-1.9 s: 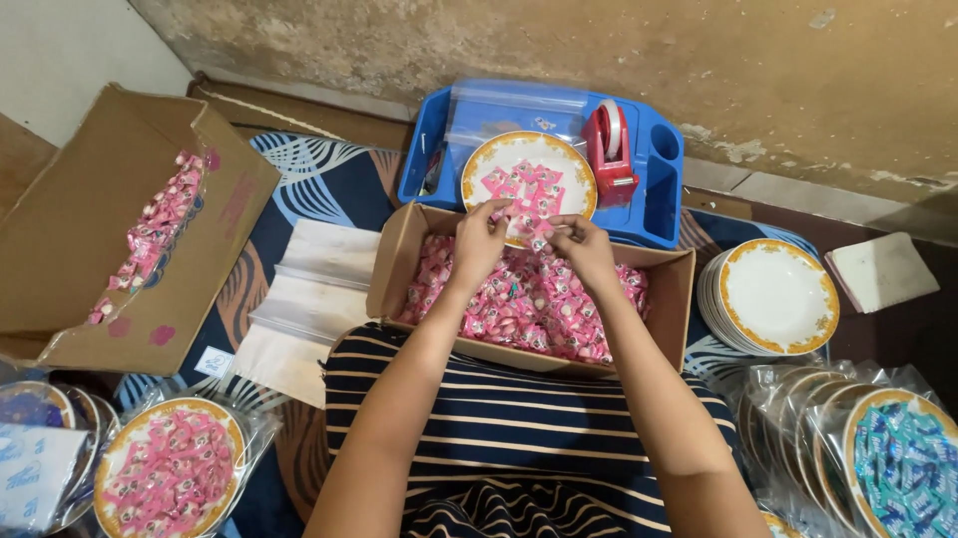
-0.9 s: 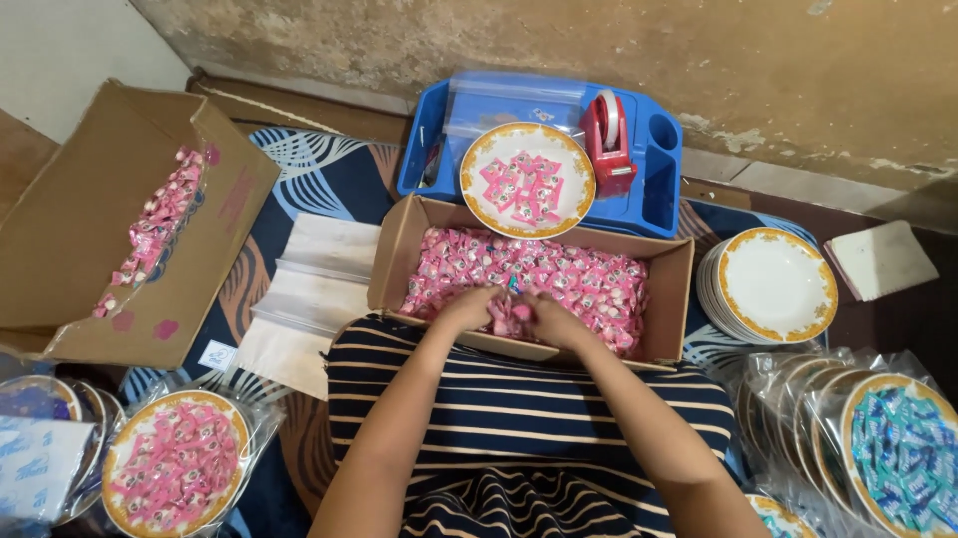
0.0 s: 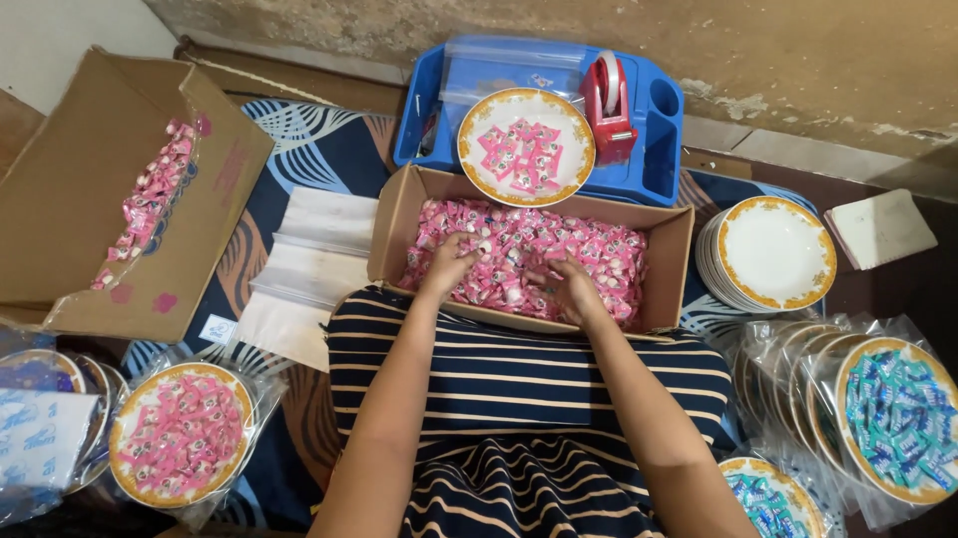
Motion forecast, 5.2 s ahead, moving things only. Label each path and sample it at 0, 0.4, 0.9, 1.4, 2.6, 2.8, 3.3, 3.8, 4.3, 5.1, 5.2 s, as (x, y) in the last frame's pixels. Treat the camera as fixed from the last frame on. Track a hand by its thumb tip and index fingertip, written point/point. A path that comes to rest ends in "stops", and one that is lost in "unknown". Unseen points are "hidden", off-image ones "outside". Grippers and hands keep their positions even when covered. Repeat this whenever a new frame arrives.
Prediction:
pink wrapped candy: (469, 245) (473, 243) (475, 240) (479, 229) hidden hidden hidden hidden hidden hidden hidden
pink wrapped candy: (542, 271) (546, 259) (554, 252) (561, 190) hidden hidden hidden hidden hidden hidden hidden
left hand: (480, 255)/(478, 238) (478, 253)/(473, 241) (470, 246)/(471, 236) (471, 241)/(475, 225) (483, 180)/(489, 164) (489, 184)/(491, 162) (487, 180)/(480, 169) (489, 154)/(486, 153) (494, 179)/(493, 152) (512, 186)/(509, 179) (513, 187)/(512, 177)
right hand: (553, 262)/(556, 244) (549, 273)/(548, 250) (554, 254)/(556, 250) (565, 202)/(563, 182) (509, 199)/(506, 182) (502, 203)/(507, 185) (544, 178)/(552, 163) (532, 198)/(532, 181) (532, 181)/(537, 154) (529, 207)/(532, 186) (531, 205)/(534, 188)

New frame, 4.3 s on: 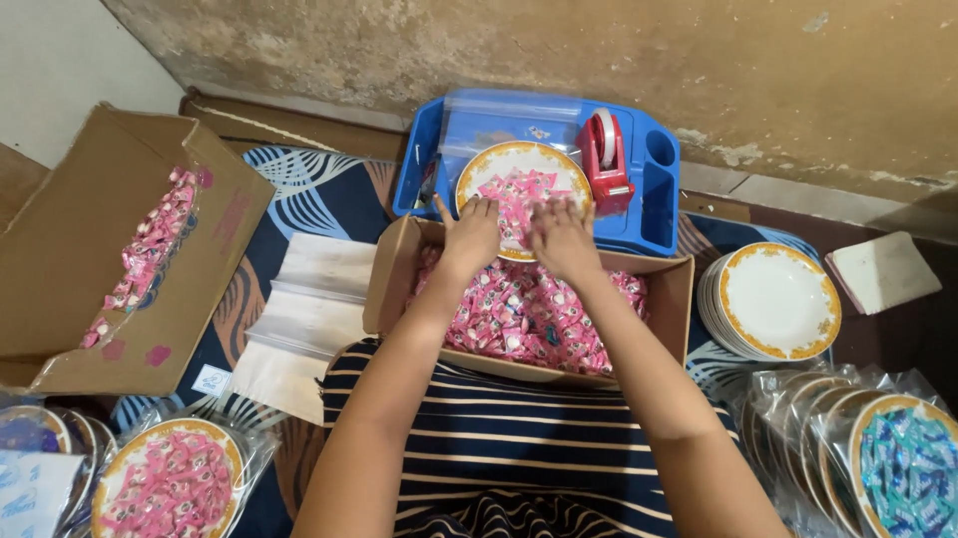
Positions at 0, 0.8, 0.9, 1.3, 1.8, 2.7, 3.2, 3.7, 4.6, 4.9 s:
pink wrapped candy: hidden hidden hidden hidden hidden hidden hidden hidden (486, 290) (493, 270)
pink wrapped candy: hidden hidden hidden hidden hidden (555, 317) (549, 315) (556, 308) (564, 303) (575, 260)
left hand: (494, 230)/(493, 203) (512, 238)/(509, 230) (513, 239)/(512, 228) (487, 230)/(486, 207) (498, 339)/(494, 306) (476, 309)/(484, 288) (478, 309)/(482, 285) (467, 317)/(475, 306) (486, 304)/(484, 296) (480, 278)/(483, 275)
right hand: (532, 233)/(536, 206) (529, 259)/(532, 237) (531, 257)/(534, 239) (527, 227)/(523, 200) (560, 318)/(555, 314) (569, 307)/(564, 293) (557, 319)/(557, 304) (567, 308)/(570, 294) (572, 305)/(572, 290) (586, 255)/(582, 244)

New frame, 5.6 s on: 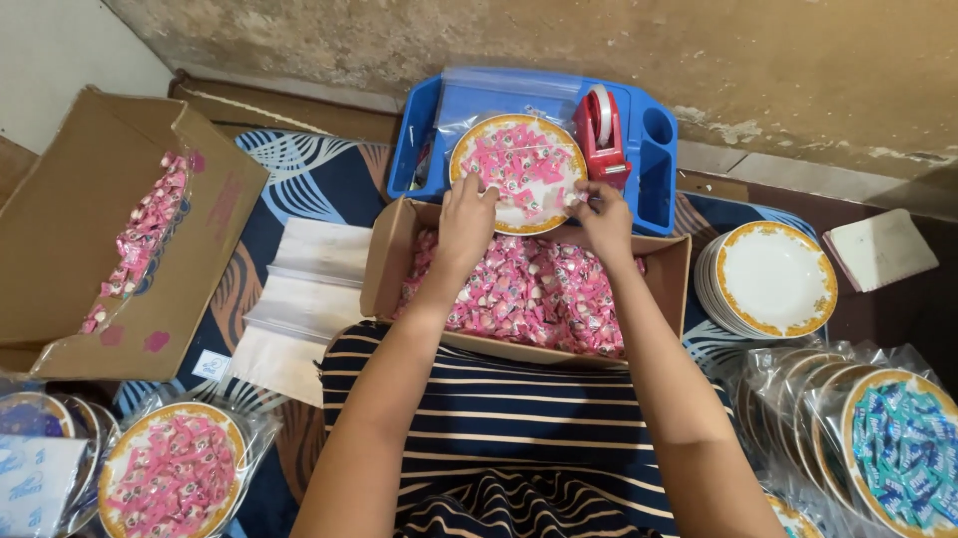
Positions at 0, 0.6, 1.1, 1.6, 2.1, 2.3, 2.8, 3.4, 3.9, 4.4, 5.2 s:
left hand: (492, 199)/(494, 197) (486, 221)/(501, 176) (477, 230)/(482, 204) (492, 208)/(494, 197) (470, 187)/(478, 163) (466, 208)/(473, 193) (498, 211)/(497, 200) (488, 191)/(490, 186) (473, 188)/(477, 177) (476, 323)/(482, 301) (478, 293)/(484, 282)
right hand: (575, 206)/(577, 187) (574, 228)/(575, 208) (565, 327)/(572, 301) (570, 334)/(573, 313) (567, 328)/(573, 310) (569, 323)/(570, 308) (569, 325)/(571, 310) (567, 324)/(570, 310) (569, 323)/(570, 308) (572, 306)/(571, 302) (549, 307)/(554, 290)

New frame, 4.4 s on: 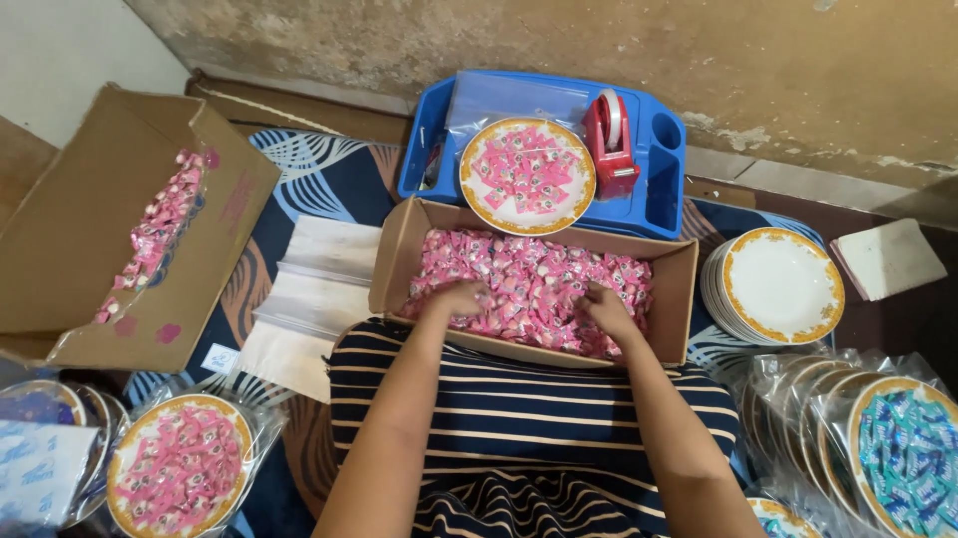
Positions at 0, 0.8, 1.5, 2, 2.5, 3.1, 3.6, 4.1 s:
pink wrapped candy: hidden (488, 278) (488, 211) (502, 190) hidden hidden hidden hidden
pink wrapped candy: hidden (558, 294) (569, 217) hidden hidden hidden hidden hidden
left hand: (480, 320)/(486, 299) (483, 290)/(490, 279) (484, 223)/(487, 211) (485, 200)/(511, 186) (496, 218)/(503, 212) (434, 206)/(434, 198) (497, 334)/(490, 287) (491, 338)/(498, 309)
right hand: (576, 305)/(575, 301) (554, 305)/(559, 289) (570, 222)/(581, 199) (582, 222)/(591, 204) (580, 252)/(581, 240) (559, 226)/(566, 204) (569, 244)/(578, 222) (511, 331)/(514, 306)

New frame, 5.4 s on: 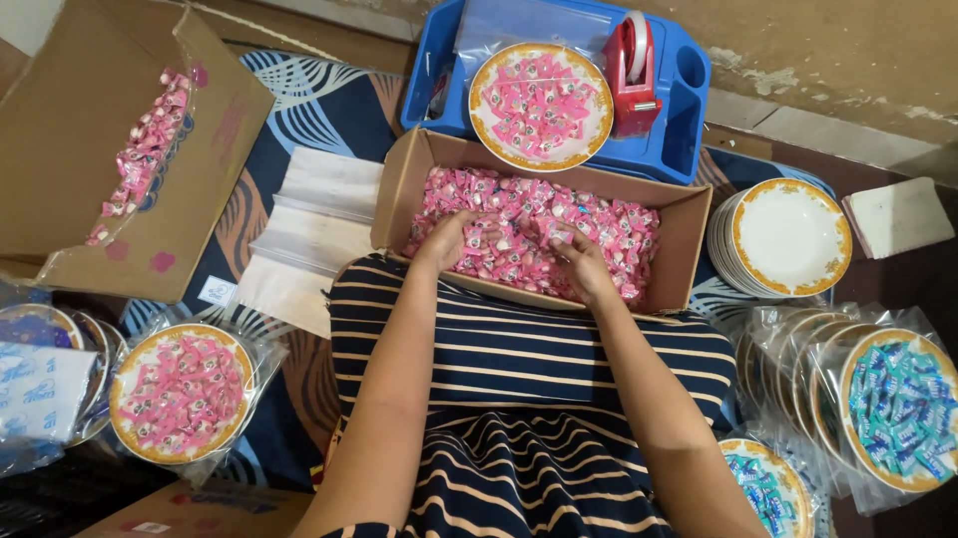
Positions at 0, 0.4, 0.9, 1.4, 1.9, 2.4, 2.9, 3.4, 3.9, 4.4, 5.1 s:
pink wrapped candy: (477, 232) (479, 209) (493, 129) (491, 99) hidden hidden hidden hidden hidden hidden hidden
pink wrapped candy: (557, 235) (558, 235) (580, 165) (596, 144) hidden hidden hidden hidden hidden hidden hidden
pink wrapped candy: hidden hidden hidden hidden hidden hidden (488, 233) (484, 221) (473, 203) (507, 133) hidden
pink wrapped candy: hidden hidden hidden hidden hidden hidden (542, 233) (559, 233) stops
left hand: (484, 207)/(486, 213) (474, 230)/(472, 195) (489, 141)/(492, 126) (477, 114)/(484, 93) (456, 149)/(452, 128) (496, 280)/(499, 262) (484, 241)/(491, 229) (482, 234)/(488, 222) (476, 209)/(478, 200) (518, 152)/(517, 133) (506, 156)/(524, 150)
right hand: (552, 241)/(553, 226) (556, 241)/(560, 221) (571, 169)/(579, 153) (597, 152)/(599, 136) (609, 169)/(601, 169) (506, 271)/(508, 243) (525, 236)/(537, 214) (562, 228)/(557, 233) (566, 221)/(575, 220) (552, 213)/(568, 219) (563, 223)/(573, 227)

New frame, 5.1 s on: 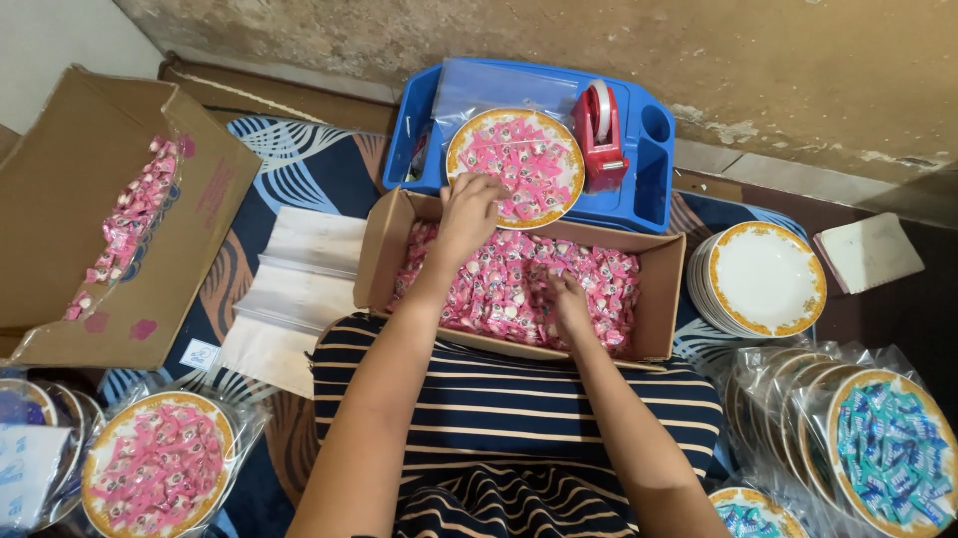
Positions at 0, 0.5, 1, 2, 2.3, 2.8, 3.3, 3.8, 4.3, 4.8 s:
pink wrapped candy: (551, 276) (570, 220) (557, 189) (570, 190) hidden hidden hidden hidden hidden hidden
pink wrapped candy: hidden hidden hidden (445, 268) (435, 241) (494, 170) hidden hidden hidden hidden
left hand: (492, 206)/(509, 201) (454, 262)/(446, 245) (464, 302)/(468, 289) (455, 280)/(457, 262) (453, 247)/(442, 218) (495, 198)/(505, 175) (549, 224)/(549, 194) (538, 198)/(546, 171) (501, 326)/(491, 282) (487, 293)/(492, 274)
right hand: (551, 267)/(561, 269) (574, 218)/(570, 213) (552, 189)/(561, 174) (583, 205)/(573, 196) (586, 252)/(589, 244) (577, 286)/(574, 275) (573, 291)/(567, 278) (562, 291)/(562, 278) (509, 325)/(517, 294) (532, 305)/(528, 282)

